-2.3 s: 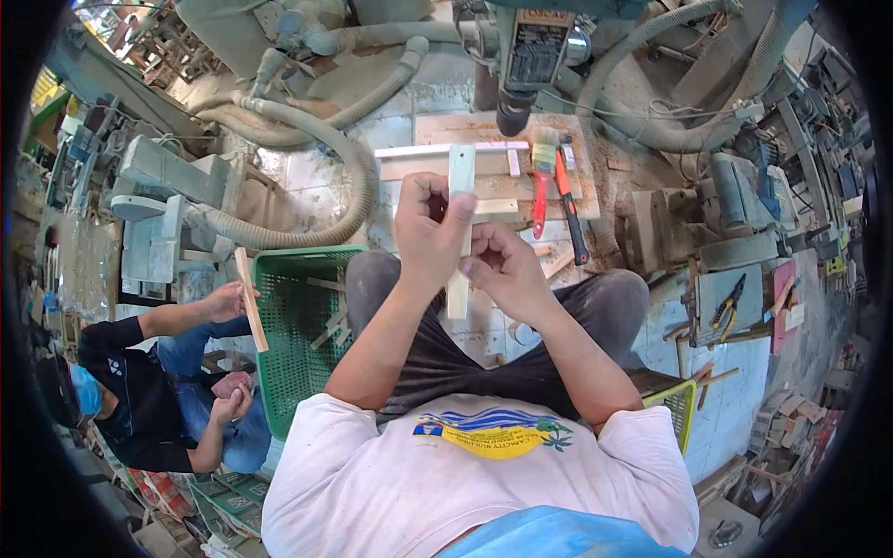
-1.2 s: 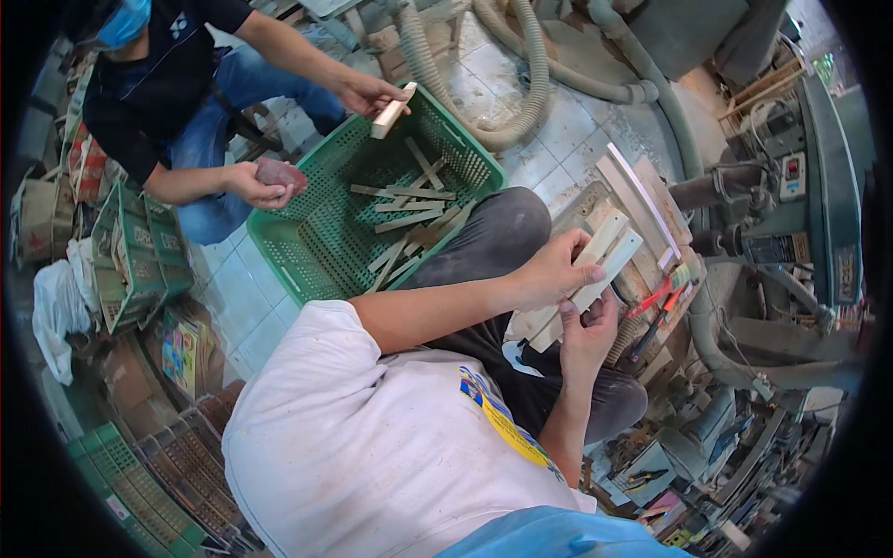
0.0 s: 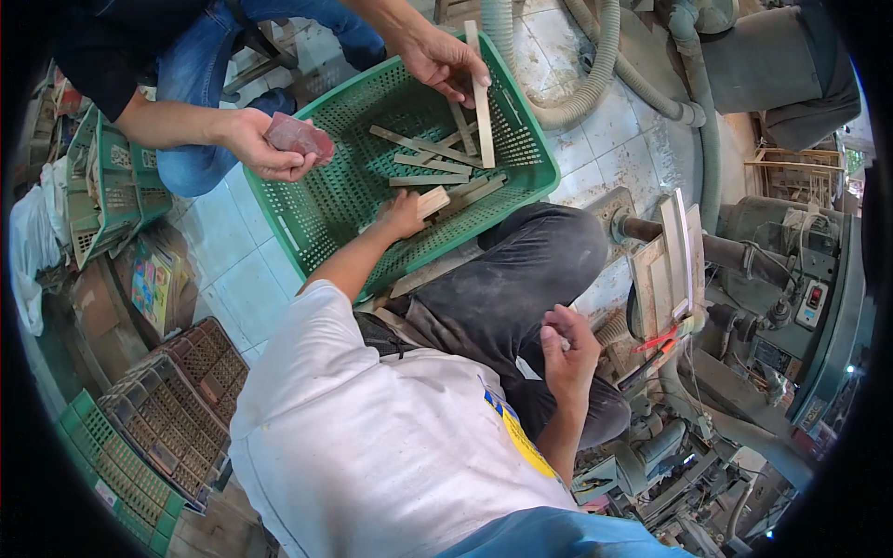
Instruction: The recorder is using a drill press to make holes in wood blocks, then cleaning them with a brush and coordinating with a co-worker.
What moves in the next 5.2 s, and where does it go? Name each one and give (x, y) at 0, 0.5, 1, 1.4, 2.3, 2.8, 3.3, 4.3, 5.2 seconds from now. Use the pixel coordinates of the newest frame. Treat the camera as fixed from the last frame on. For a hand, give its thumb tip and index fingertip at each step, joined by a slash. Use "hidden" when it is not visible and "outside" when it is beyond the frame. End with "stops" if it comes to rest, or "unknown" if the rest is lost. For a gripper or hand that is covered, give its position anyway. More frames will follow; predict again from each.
pale wood strip with dark grain: (480, 95) (480, 95) (487, 119) (589, 194) (706, 276) (688, 266) (683, 274) (688, 265) (689, 265)
left hand: (421, 224)/(416, 199) (445, 161)/(454, 175) (486, 164)/(490, 155) (548, 225)/(567, 225) (677, 255)/(675, 241) (662, 261)/(676, 266) (649, 268)/(663, 271) (664, 267)/(675, 265) (665, 265)/(675, 264)
right hand: (546, 329)/(557, 310) (533, 322)/(544, 302) (529, 321)/(540, 300) (562, 268)/(544, 249) (608, 340)/(614, 331) (663, 369)/(663, 364) (662, 372)/(661, 366) unknown

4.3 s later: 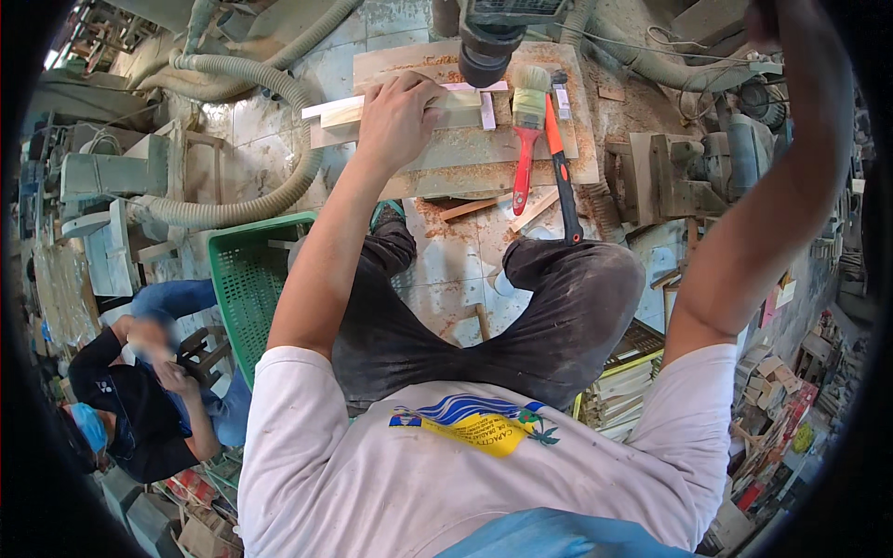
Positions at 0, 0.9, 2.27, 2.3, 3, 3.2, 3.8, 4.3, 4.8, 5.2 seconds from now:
pale wood strip with dark grain: (398, 107) (396, 108) (392, 106) (393, 107) (380, 110) (379, 157) (402, 247) (426, 301) (452, 324) (462, 313)
tan wood strip with large hole: (474, 206) (474, 206) (474, 206) (474, 206) (474, 206) (474, 206) (515, 220) (552, 232) (646, 307) (537, 487)
left hand: (433, 115)/(439, 93) (430, 113)/(438, 92) (423, 114)/(435, 90) (425, 113)/(435, 89) (416, 115)/(427, 93) (401, 169)/(415, 145) (413, 193)/(434, 165) (459, 253)/(448, 234) (471, 284)/(459, 259) (470, 279)/(473, 248)

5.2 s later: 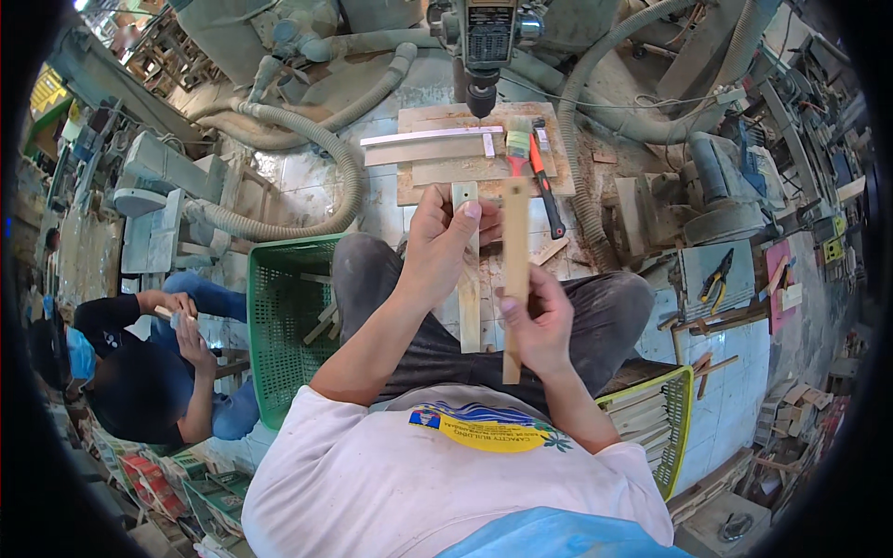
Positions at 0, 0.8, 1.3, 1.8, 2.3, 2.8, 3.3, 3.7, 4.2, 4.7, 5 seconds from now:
pale wood strip with dark grain: (467, 268) (484, 272) (480, 277) (479, 283) (479, 287) (476, 288) (471, 291) (469, 291) (468, 288) (443, 267) (411, 271)
tan wood strip with large hole: (515, 279) (507, 281) (503, 290) (501, 296) (501, 298) (498, 297) (493, 301) (490, 300) (488, 298) (514, 280) (505, 295)
left hand: (469, 196)/(472, 189) (502, 208)/(494, 170) (493, 209)/(494, 188) (493, 215)/(490, 191) (490, 218)/(486, 194) (488, 218)/(485, 200) (480, 222)/(478, 204) (479, 221)/(476, 203) (477, 216)/(473, 194) (426, 224)/(450, 210) (380, 228)/(413, 214)
right hand: (502, 296)/(515, 263) (490, 305)/(497, 268) (487, 313)/(490, 279) (485, 316)/(489, 287) (485, 317)/(490, 284) (482, 318)/(486, 285) (477, 321)/(482, 286) (475, 321)/(478, 289) (473, 316)/(479, 278) (520, 283)/(517, 264) (573, 273)/(574, 257)

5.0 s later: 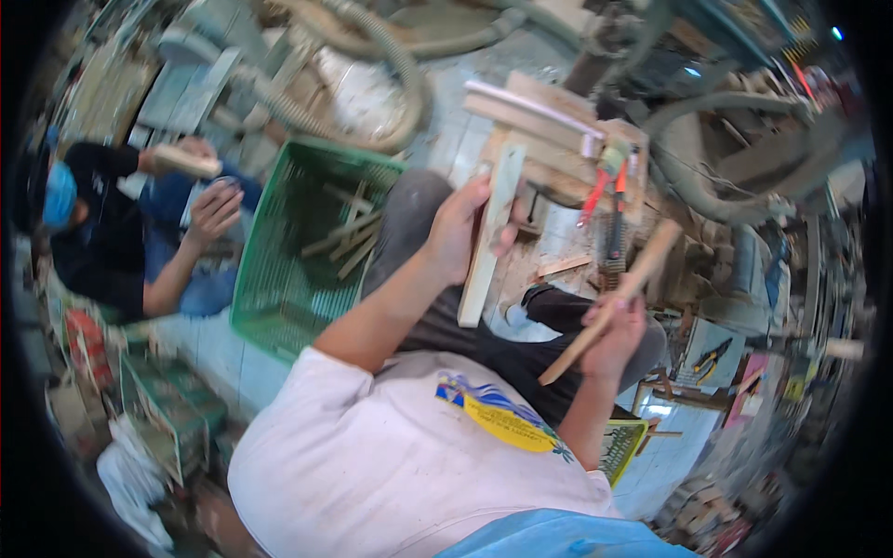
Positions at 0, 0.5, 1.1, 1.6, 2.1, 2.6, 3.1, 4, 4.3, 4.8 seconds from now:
pale wood strip with dark grain: (491, 234) (343, 258) (376, 250) hidden hidden hidden hidden hidden hidden hidden
tan wood strip with large hole: (615, 303) (687, 322) (691, 261) (469, 235) (435, 247) (416, 263) (424, 239) (364, 192) (315, 200) (322, 199)
left hand: (482, 179)/(515, 178) (344, 235)/(347, 239) (387, 235)/(381, 228) (385, 182)/(394, 171) (376, 183)/(376, 152) (337, 197)/(325, 150) (373, 180)/(367, 148) (344, 170)/(368, 158) (283, 178)/(321, 175) (291, 181)/(325, 170)
right hand: (623, 298)/(624, 284) (701, 309)/(698, 298) (686, 276)/(698, 264) (474, 259)/(476, 223) (479, 316)/(476, 279) (494, 349)/(483, 315) (477, 344)/(481, 304) (486, 285)/(488, 256) (641, 264)/(651, 250) (666, 307)/(677, 300)

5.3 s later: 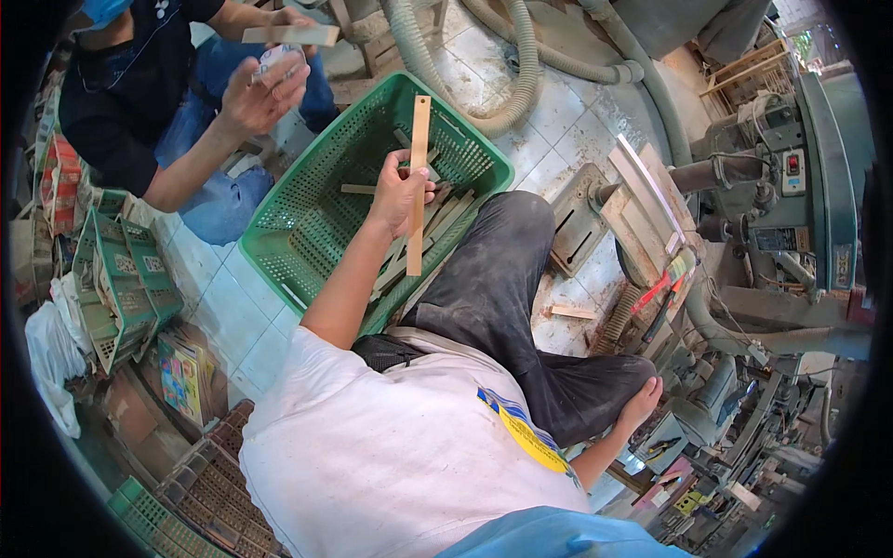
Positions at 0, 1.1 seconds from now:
tan wood strip with large hole: (417, 186) (561, 290)
left hand: (425, 166)/(418, 157) (568, 301)/(566, 290)
right hand: (653, 378)/(659, 377) (641, 301)/(655, 297)

